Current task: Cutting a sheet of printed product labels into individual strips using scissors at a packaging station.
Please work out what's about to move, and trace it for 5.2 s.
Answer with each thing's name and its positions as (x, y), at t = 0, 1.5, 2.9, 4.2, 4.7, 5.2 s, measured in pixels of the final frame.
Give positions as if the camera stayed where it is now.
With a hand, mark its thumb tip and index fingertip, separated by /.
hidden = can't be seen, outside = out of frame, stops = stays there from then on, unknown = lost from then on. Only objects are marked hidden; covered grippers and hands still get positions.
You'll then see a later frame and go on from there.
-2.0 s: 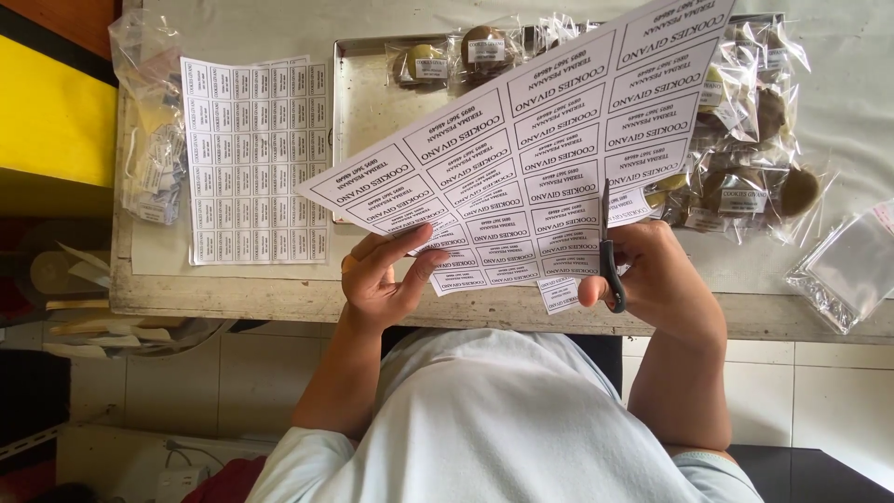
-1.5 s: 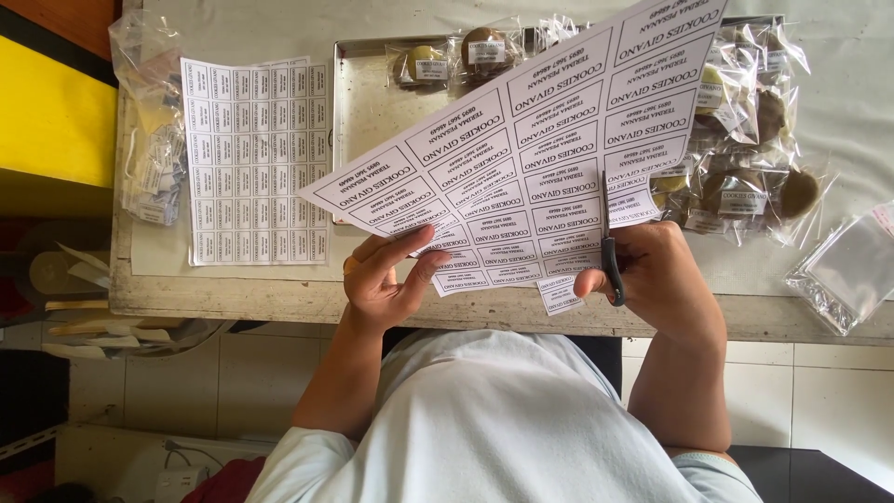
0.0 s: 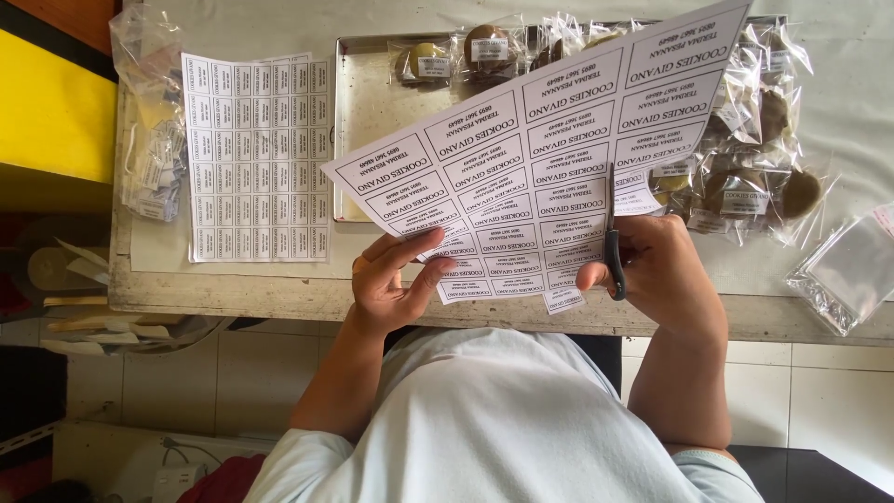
black-handled scissors: (612, 242) (617, 246) (624, 235) (640, 229) (647, 226) (653, 221)
printed cookie label sheet: (534, 175) (542, 199) (546, 199) (551, 226) (548, 233) (547, 233)
left hand: (448, 267)/(440, 235) (455, 272)/(448, 241) (461, 280)/(459, 250) (473, 290)/(466, 261) (472, 289)/(467, 264) (476, 292)/(473, 265)
right hand: (586, 283)/(604, 260) (590, 292)/(595, 257) (589, 278)/(599, 258) (614, 275)/(622, 254) (627, 274)/(614, 238) (629, 266)/(606, 230)

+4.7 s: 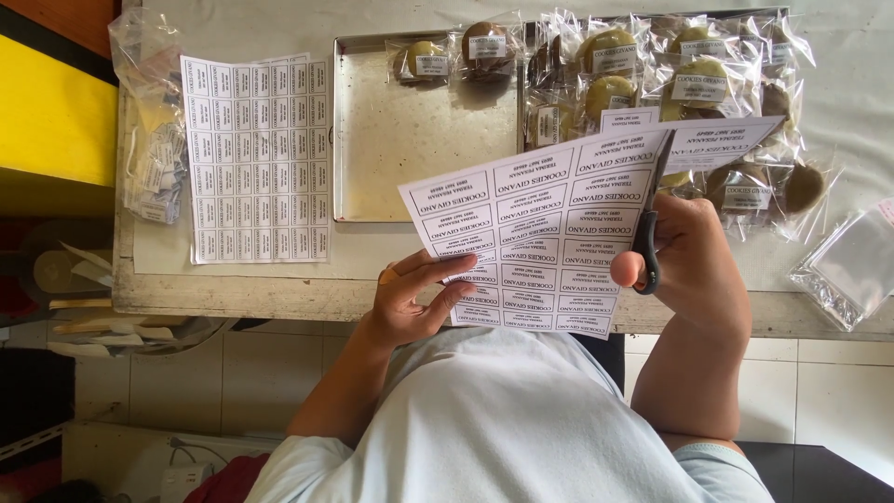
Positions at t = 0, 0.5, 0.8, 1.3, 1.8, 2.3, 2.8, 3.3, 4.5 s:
black-handled scissors: (647, 222) (653, 218) (649, 191) (648, 131) (626, 242) (578, 267) (581, 259) (584, 255) (593, 258)
printed cookie label sheet: (548, 231) (546, 230) (545, 220) (533, 152) (475, 109) (480, 113) (479, 108) (483, 113) (526, 139)
left hand: (471, 287)/(466, 262) (475, 291)/(472, 264) (484, 273)/(485, 239) (486, 217)/(482, 166) (438, 190)/(404, 145) (444, 200)/(402, 155) (443, 200)/(400, 156) (439, 216)/(398, 167) (469, 236)/(439, 185)
right hand: (626, 271)/(614, 235) (628, 263)/(605, 227) (621, 223)/(605, 207) (604, 147)/(611, 157) (597, 284)/(582, 237) (550, 293)/(542, 266) (566, 274)/(555, 275) (552, 304)/(563, 278) (559, 309)/(577, 286)

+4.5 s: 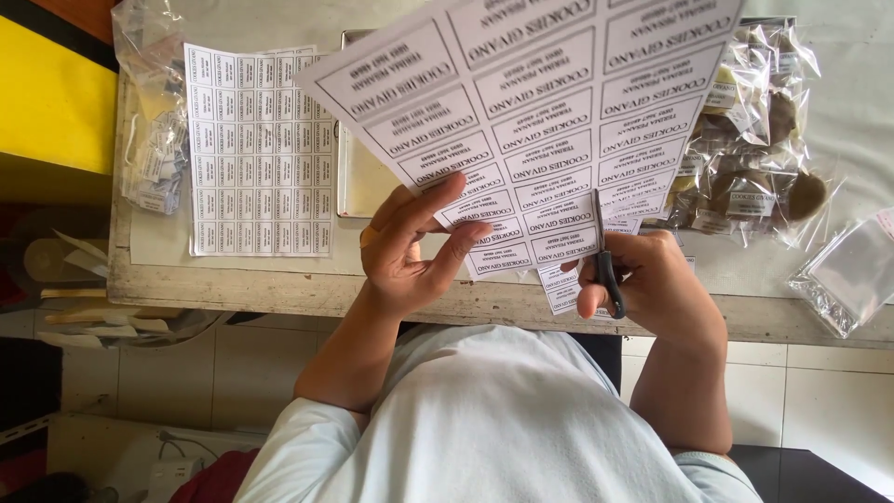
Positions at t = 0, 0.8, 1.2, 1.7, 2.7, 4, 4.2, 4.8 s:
black-handled scissors: (603, 260) (608, 260) (611, 259) (616, 257) (621, 256) (634, 248) (634, 245) (640, 243)
printed cookie label sheet: (545, 140) (556, 141) (562, 149) (574, 164) (583, 177) (589, 192) (588, 192) (592, 206)
left hand: (482, 235)/(456, 183) (489, 239)/(470, 185) (497, 246)/(482, 194) (504, 255)/(493, 206) (509, 267)/(502, 222) (515, 281)/(517, 242) (515, 280)/(516, 240) (522, 284)/(526, 250)
right hand: (569, 310)/(585, 288) (582, 311)/(599, 282) (592, 307)/(596, 271) (586, 309)/(592, 272) (594, 309)/(592, 268) (606, 305)/(605, 260) (598, 299)/(609, 264) (615, 299)/(616, 265)

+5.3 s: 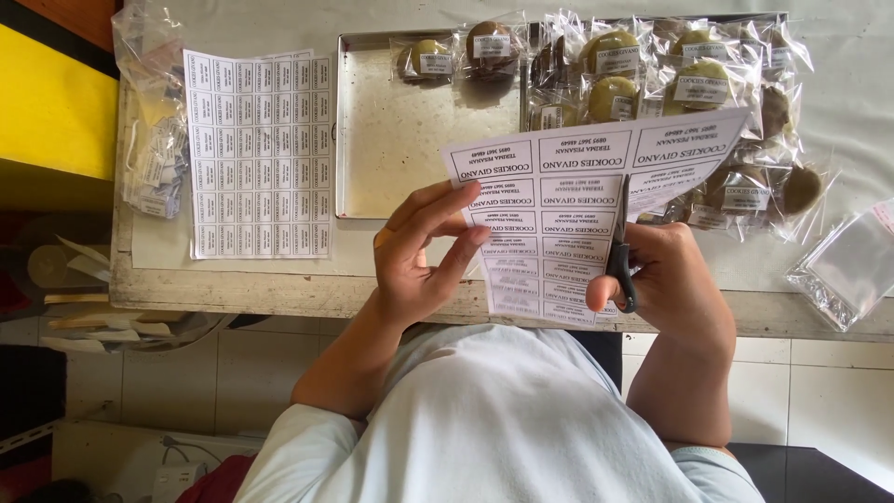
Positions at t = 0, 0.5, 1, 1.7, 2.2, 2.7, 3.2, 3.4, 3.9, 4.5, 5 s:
black-handled scissors: (619, 251) (625, 247) (628, 245) (632, 231) (612, 161) (629, 169) (602, 211) (594, 250) (572, 266) stops
printed cookie label sheet: (573, 214) (572, 232) (569, 236) (563, 240) (545, 184) (539, 175) (489, 126) (497, 132) (470, 109) (489, 113) (497, 116)
left hand: (478, 236)/(469, 193) (493, 257)/(487, 221) (496, 260)/(495, 228) (505, 259)/(509, 226) (508, 194)/(509, 146) (499, 200)/(488, 144) (463, 182)/(439, 115) (467, 184)/(419, 102) (455, 160)/(405, 88) (473, 182)/(405, 99) (476, 191)/(405, 105)
right hand: (591, 305)/(604, 275) (607, 306)/(604, 265) (606, 301)/(602, 261) (595, 283)/(604, 259) (573, 178)/(590, 203) (554, 182)/(576, 174) (564, 236)/(571, 204) (559, 277)/(563, 249) (551, 300)/(549, 279) (541, 309)/(536, 280) (543, 310)/(546, 284)

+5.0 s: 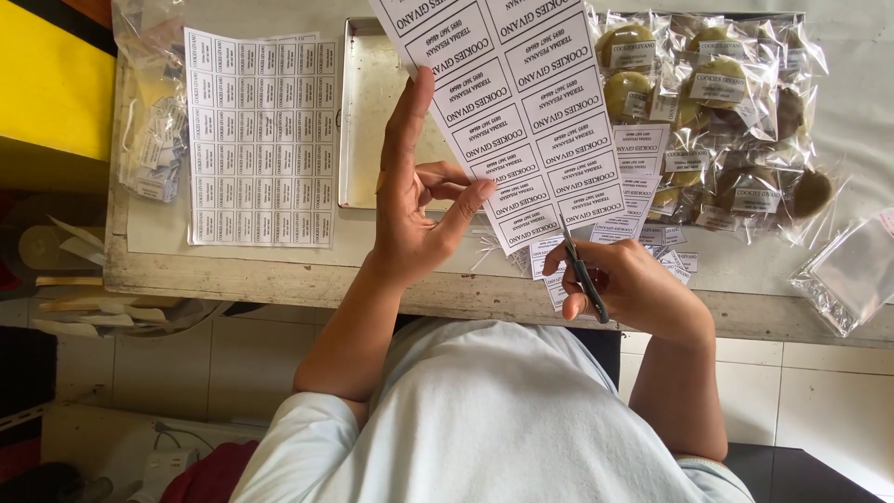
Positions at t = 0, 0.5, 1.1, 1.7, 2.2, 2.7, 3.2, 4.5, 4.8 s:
black-handled scissors: (578, 268) (586, 267) (592, 268) (596, 265) stops
printed cookie label sheet: (517, 106) (522, 111) (538, 119) (549, 127) (559, 136) (564, 143) (571, 155) (589, 180) (586, 181)
left hand: (490, 183)/(422, 91) (492, 190)/(422, 97) (506, 202)/(438, 108) (514, 209)/(455, 117) (520, 215)/(465, 125) (524, 226)/(477, 137) (524, 230)/(490, 155) (529, 259)/(513, 203) (528, 259)/(509, 203)
right hand: (551, 306)/(554, 280) (559, 294)/(565, 279) (567, 292)/(566, 281) (564, 289)/(583, 285) (564, 288)/(617, 294) (570, 298)/(597, 291) (574, 279)/(579, 281) (581, 323)/(609, 295) (580, 316)/(609, 296)

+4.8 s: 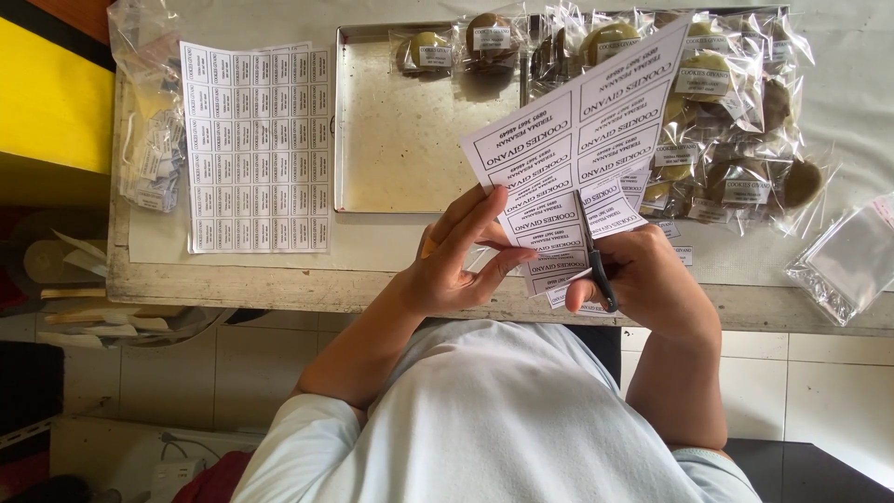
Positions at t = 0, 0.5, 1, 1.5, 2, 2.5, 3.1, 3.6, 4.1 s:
black-handled scissors: (594, 257) (595, 256) (599, 254) (602, 253) (605, 249) (612, 248) (618, 244) (622, 238) (579, 177)
printed cookie label sheet: (573, 176) (577, 186) (581, 198) (576, 219) (568, 242) (572, 251) (576, 255) (578, 256) (550, 204)
left hand: (520, 255)/(497, 200) (523, 263)/(508, 214) (529, 268)/(518, 219) (534, 275)/(529, 229) (537, 284)/(533, 233) (542, 289)/(541, 237) (546, 294)/(548, 242) (549, 297)/(556, 245) (536, 247)/(525, 164)
right hand: (574, 311)/(603, 290) (575, 313)/(606, 290) (578, 309)/(589, 273) (583, 306)/(577, 261) (576, 302)/(580, 258) (584, 303)/(583, 253) (594, 297)/(591, 253) (596, 294)/(595, 251) (540, 199)/(575, 214)

